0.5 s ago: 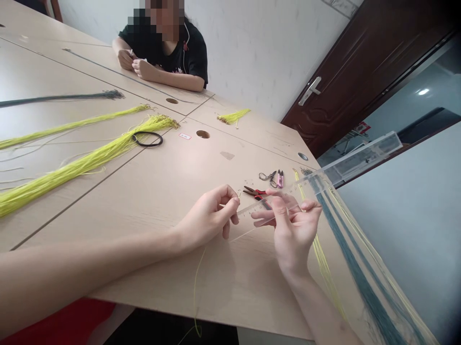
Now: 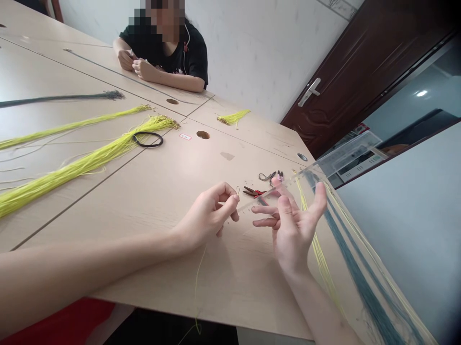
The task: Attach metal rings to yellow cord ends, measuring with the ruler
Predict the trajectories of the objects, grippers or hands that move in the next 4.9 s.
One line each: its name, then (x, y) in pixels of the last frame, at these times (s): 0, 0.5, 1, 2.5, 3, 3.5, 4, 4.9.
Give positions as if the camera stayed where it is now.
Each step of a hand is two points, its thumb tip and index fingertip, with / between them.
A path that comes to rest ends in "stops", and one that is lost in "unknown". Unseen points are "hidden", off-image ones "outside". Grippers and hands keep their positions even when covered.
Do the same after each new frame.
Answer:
clear plastic ruler: (299, 187) (316, 188) (330, 203) (345, 234) (344, 231) (344, 230) (344, 229) (301, 197)
left hand: (241, 196)/(235, 207) (242, 199)/(237, 210) (240, 198)/(235, 208) (247, 205)/(242, 216) (245, 206)/(241, 216) (247, 207)/(241, 217) (247, 207)/(241, 217) (234, 195)/(229, 207)
right hand: (283, 196)/(315, 182) (241, 222)/(239, 215) (236, 232)/(238, 224) (277, 219)/(275, 208) (277, 220)/(274, 210) (279, 221)/(277, 210) (278, 221)/(274, 210) (266, 206)/(257, 230)

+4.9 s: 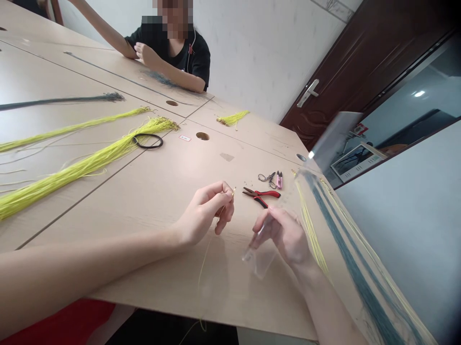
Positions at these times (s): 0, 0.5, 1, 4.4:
clear plastic ruler: (299, 196) (256, 202) (243, 214) (411, 88)
single yellow cord with metal ring: (200, 275) (198, 274) (202, 260) outside
left hand: (233, 196)/(228, 207) (236, 204)/(231, 214) (238, 205)/(232, 214) (416, 128)/(458, 124)
right hand: (265, 206)/(256, 230) (241, 215)/(249, 237) (245, 210)/(259, 236) unknown

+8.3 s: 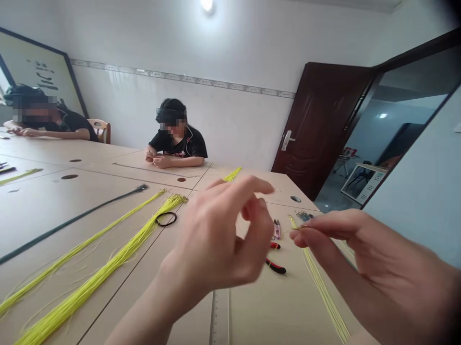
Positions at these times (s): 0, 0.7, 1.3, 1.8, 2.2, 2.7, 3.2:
single yellow cord with metal ring: hidden (317, 234) (341, 248) (340, 249) (340, 251) stops
left hand: (263, 214)/(282, 208) (297, 235)/(315, 254) (306, 243)/(341, 251) (299, 240)/(330, 255) (298, 243)/(332, 261) (298, 243)/(334, 266) (298, 242)/(327, 260)

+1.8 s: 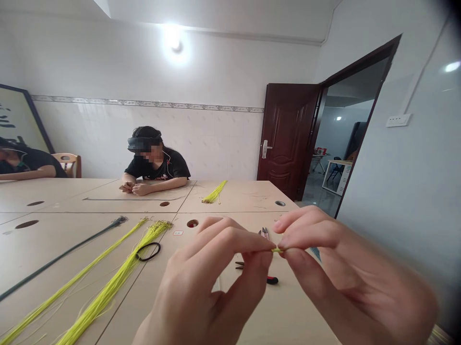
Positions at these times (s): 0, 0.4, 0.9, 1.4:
left hand: (250, 249)/(270, 256) (249, 252)/(269, 262) (249, 252)/(270, 266) (249, 250)/(265, 262)

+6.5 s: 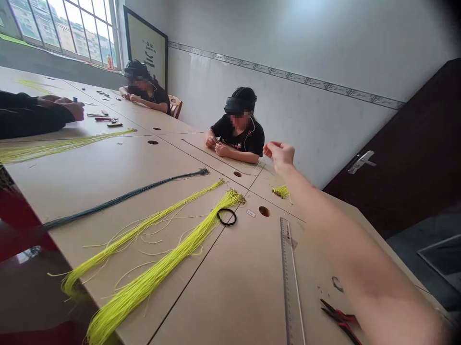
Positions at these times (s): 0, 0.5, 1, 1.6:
single yellow cord with metal ring: (262, 171) (325, 206) hidden hidden

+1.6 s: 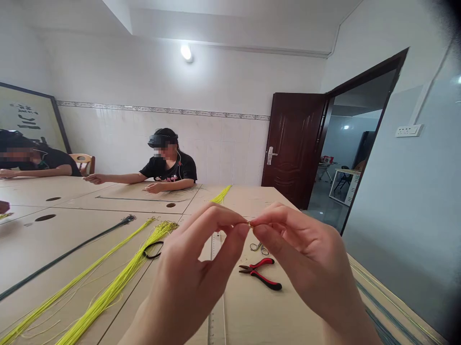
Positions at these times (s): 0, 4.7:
clear plastic ruler: (217, 311) (285, 252)
left hand: (236, 228)/(244, 237) (126, 209)/(105, 246)
right hand: (255, 227)/(250, 231) outside

